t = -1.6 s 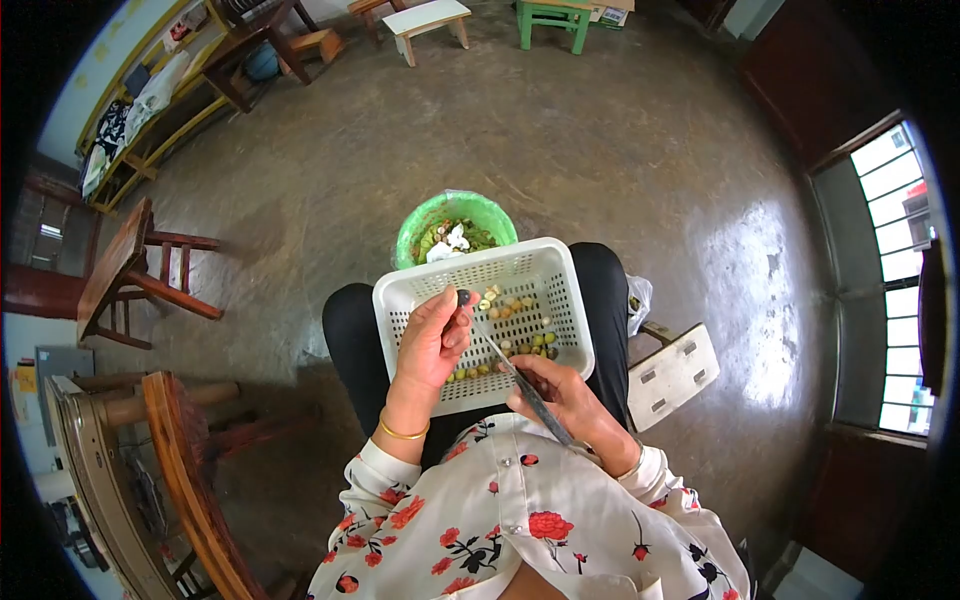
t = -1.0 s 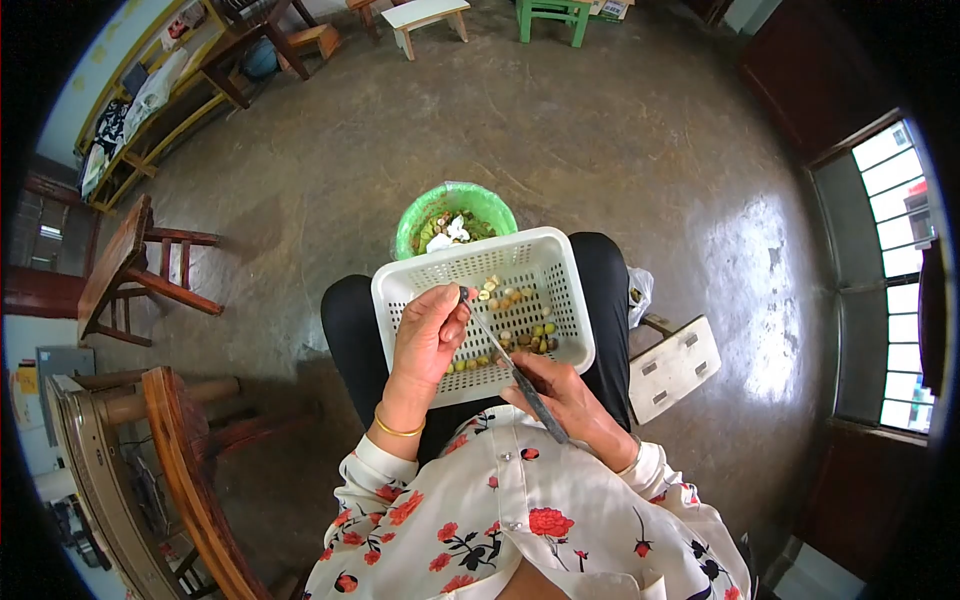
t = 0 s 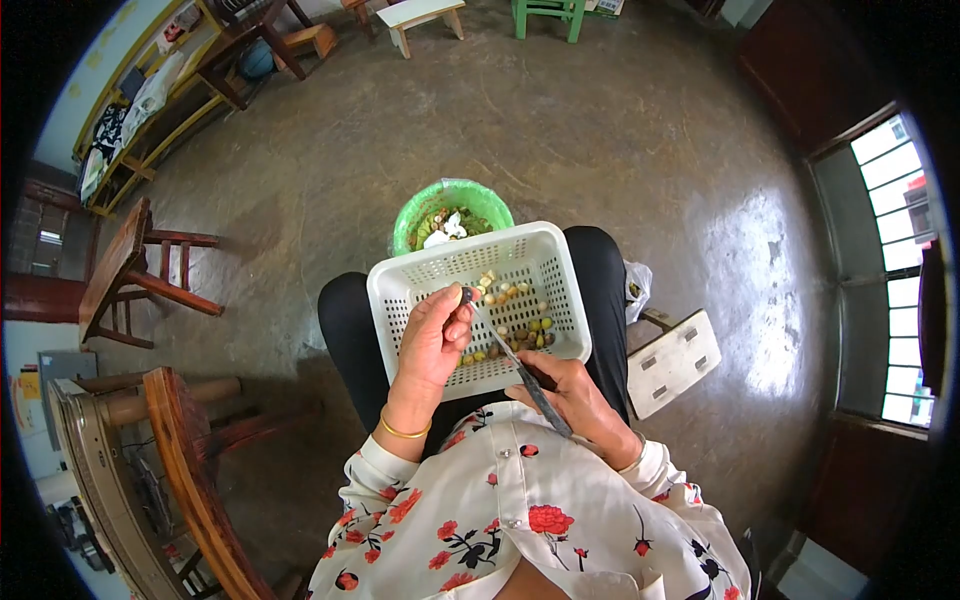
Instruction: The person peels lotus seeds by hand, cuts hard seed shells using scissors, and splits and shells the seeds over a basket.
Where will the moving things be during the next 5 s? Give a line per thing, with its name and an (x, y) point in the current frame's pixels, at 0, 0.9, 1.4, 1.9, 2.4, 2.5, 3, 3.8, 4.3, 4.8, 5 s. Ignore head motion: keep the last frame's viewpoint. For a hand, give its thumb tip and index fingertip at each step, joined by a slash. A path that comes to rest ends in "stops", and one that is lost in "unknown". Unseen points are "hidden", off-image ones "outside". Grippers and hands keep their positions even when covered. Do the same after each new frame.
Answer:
black-handled scissors: (523, 372) (517, 380) (510, 381) (510, 371) (517, 376) (513, 378) (514, 380) (511, 382) (510, 385) (604, 340) (607, 342)
dark lotus seed: (465, 294) (433, 274) (444, 282) (449, 291) (450, 290) (449, 293) (448, 298) (450, 304) (448, 307) hidden hidden
left hand: (452, 288)/(471, 294) (416, 268)/(446, 274) (433, 279)/(460, 281) (441, 289)/(463, 287) (442, 291)/(459, 284) (446, 294)/(458, 284) (462, 299)/(465, 294) (464, 306)/(469, 301) (463, 304)/(468, 300) (481, 293)/(490, 303) (529, 312)/(525, 306)
right hand: (510, 396)/(516, 363) (528, 393)/(502, 392) (526, 374)/(493, 395) (515, 379)/(493, 382) (517, 388)/(501, 385) (515, 392)/(500, 390) (514, 392)/(501, 391) (504, 397)/(497, 390) (503, 406)/(501, 391) (601, 351)/(584, 345) (605, 351)/(588, 345)

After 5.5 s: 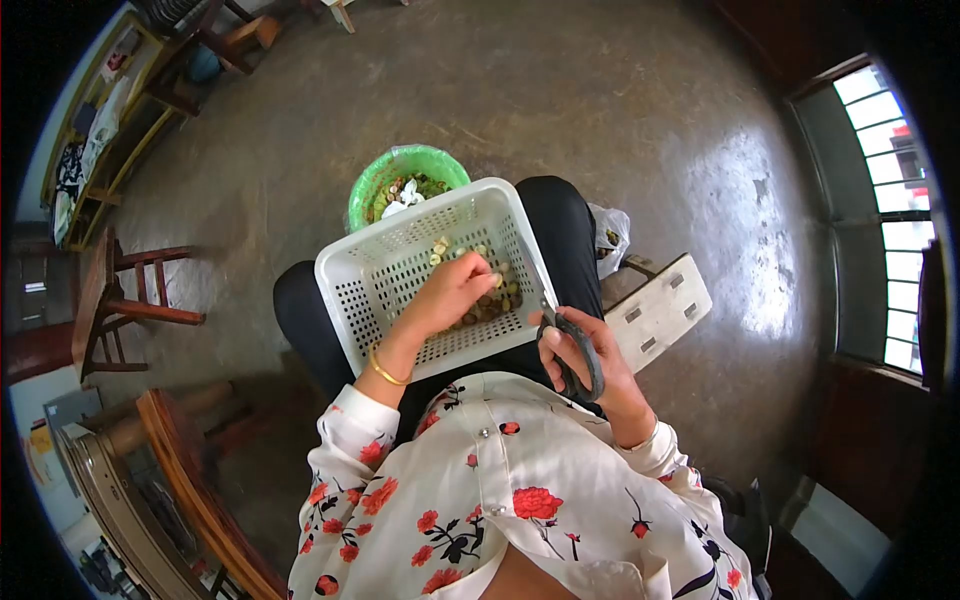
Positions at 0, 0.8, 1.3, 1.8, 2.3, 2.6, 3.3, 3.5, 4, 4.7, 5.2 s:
black-handled scissors: (550, 315) (551, 310) (543, 323) (522, 351) (523, 356) (522, 357) (516, 358) (515, 360) (518, 355) (536, 341) (540, 339)
left hand: (487, 275)/(484, 277) (456, 289)/(457, 284) (479, 297)/(481, 287) (447, 268)/(470, 267) (449, 273)/(474, 276) (450, 276)/(474, 277) (454, 281)/(464, 277) (451, 284)/(461, 279) (452, 277)/(471, 270) (420, 292)/(425, 291) (478, 314)/(474, 302)
right hand: (548, 331)/(534, 323) (550, 324)/(535, 318) (540, 339)/(526, 331) (523, 369)/(507, 357) (520, 377)/(513, 363) (517, 379)/(510, 363) (515, 376)/(503, 366) (509, 379)/(504, 372) (511, 379)/(505, 363) (535, 359)/(523, 353) (537, 355)/(524, 352)

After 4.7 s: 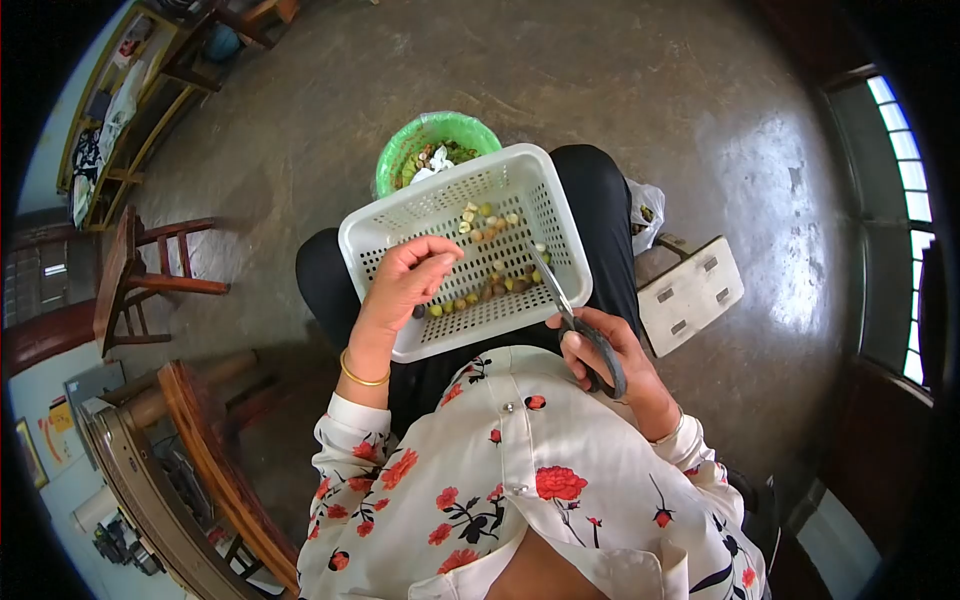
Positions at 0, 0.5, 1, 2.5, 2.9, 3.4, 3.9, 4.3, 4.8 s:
black-handled scissors: (569, 316) (573, 314) (568, 317) (551, 329) stops
left hand: (448, 261)/(454, 260) (508, 286)/(504, 273) (494, 250)/(505, 240) (509, 250)/(510, 240) (497, 243)/(503, 237) (492, 241)/(503, 227) (489, 240)/(503, 234) (495, 245)/(505, 238) unknown
right hand: (566, 336)/(554, 329) (569, 331)/(555, 327) (588, 333)/(553, 338) (550, 346)/(534, 343) (546, 344)/(532, 339) (553, 334)/(529, 340) (551, 341)/(528, 345) (563, 334)/(534, 346) (560, 340)/(536, 347)

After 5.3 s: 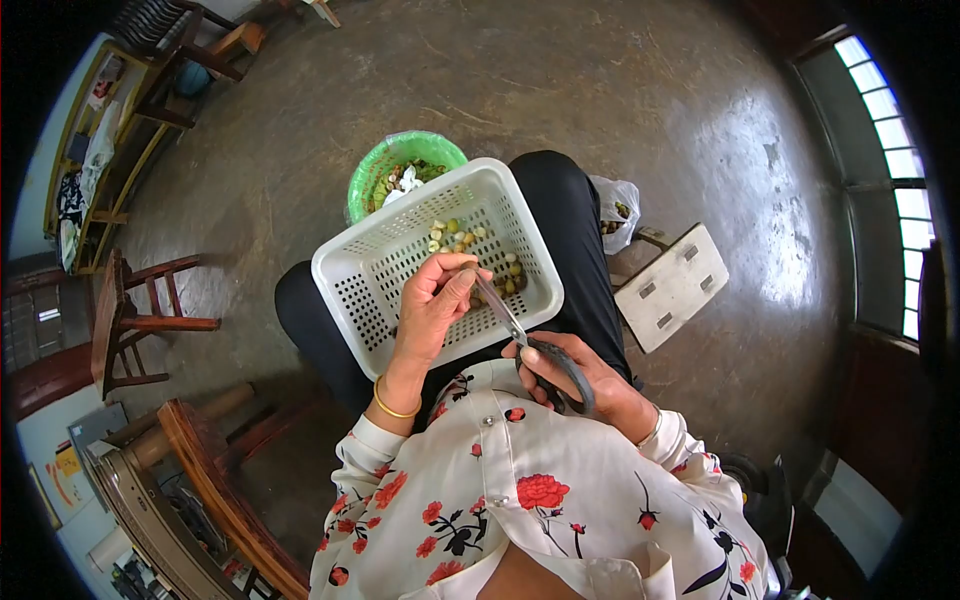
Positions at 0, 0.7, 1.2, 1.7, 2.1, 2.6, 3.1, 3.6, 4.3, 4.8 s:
black-handled scissors: (522, 340) (529, 333) (532, 331) (527, 325) (509, 344) (509, 344) (511, 347) (515, 341) (665, 276) (670, 290)
dark lotus seed: hidden (396, 272) (403, 271) (409, 270) hidden hidden hidden (425, 306) hidden hidden
brownish lotus seed: (471, 268) (408, 257) hidden hidden hidden hidden hidden hidden hidden hidden
yellow-green lotus seed: hidden hidden hidden (433, 230) (444, 265) (444, 272) (451, 276) (447, 268) (429, 257) (431, 253)
left hand: (468, 271)/(475, 265) (400, 240)/(412, 234) (457, 234)/(450, 223) (425, 234)/(437, 227) (433, 267)/(451, 259) (430, 271)/(454, 266) (442, 276)/(459, 272) (433, 267)/(456, 257) (413, 256)/(430, 252) (418, 261)/(431, 247)
right hand: (526, 350)/(509, 361) (527, 352)/(517, 353) (531, 346)/(517, 350) (532, 342)/(514, 347) (513, 362)/(499, 356) (513, 365)/(500, 360) (511, 367)/(503, 362) (512, 362)/(506, 357) (657, 288)/(670, 277) (662, 308)/(678, 289)

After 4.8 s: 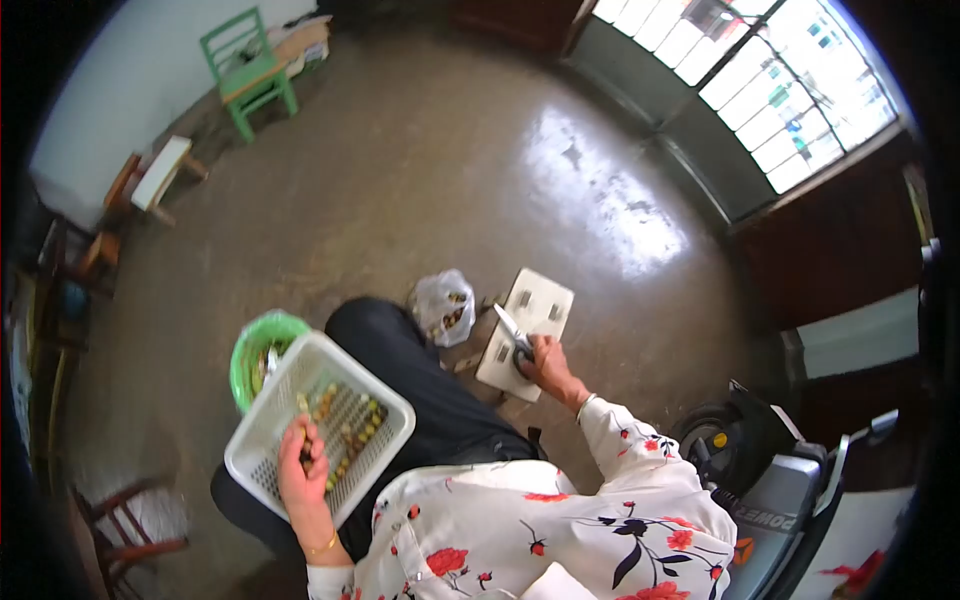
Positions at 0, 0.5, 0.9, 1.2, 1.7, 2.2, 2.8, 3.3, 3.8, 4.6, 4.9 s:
yellow-green lotus seed: (303, 423) (263, 380) (237, 378) (250, 389) (250, 394) (246, 396) (252, 399) (250, 400) (244, 397) (246, 401) (248, 406)
left hand: (296, 433)/(301, 418) (266, 391)/(265, 375) (249, 393)/(238, 382) (266, 395)/(249, 380) (259, 400)/(250, 383) (254, 402)/(247, 389) (252, 404)/(246, 390) (247, 406)/(244, 390) (245, 403)/(235, 386) (243, 409)/(241, 394) (245, 412)/(245, 400)
right hand: (523, 359)/(528, 335) (283, 379)/(283, 369) (237, 366)/(246, 365) (246, 382)/(260, 393) (245, 384)/(260, 392) (246, 388)/(257, 390) (246, 394)/(260, 391) (251, 395)/(257, 393) (243, 390)/(252, 397) (247, 390)/(255, 402) (249, 397)/(261, 406)

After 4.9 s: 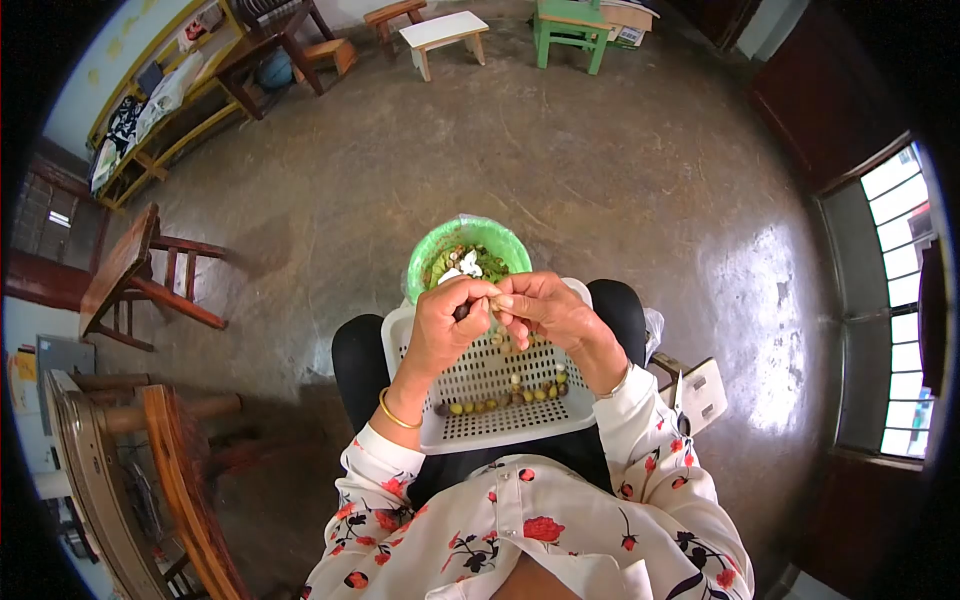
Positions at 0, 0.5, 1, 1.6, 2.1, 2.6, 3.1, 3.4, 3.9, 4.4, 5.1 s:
right hand: (501, 296)/(500, 311) (509, 279)/(498, 294) (504, 292)/(500, 296) (496, 302)/(502, 303) (500, 303)/(507, 317) (504, 289)/(512, 309) (486, 322)/(498, 326) (548, 409)/(560, 400) (583, 479)/(584, 465) (555, 358)/(559, 354) (501, 308)/(508, 325)

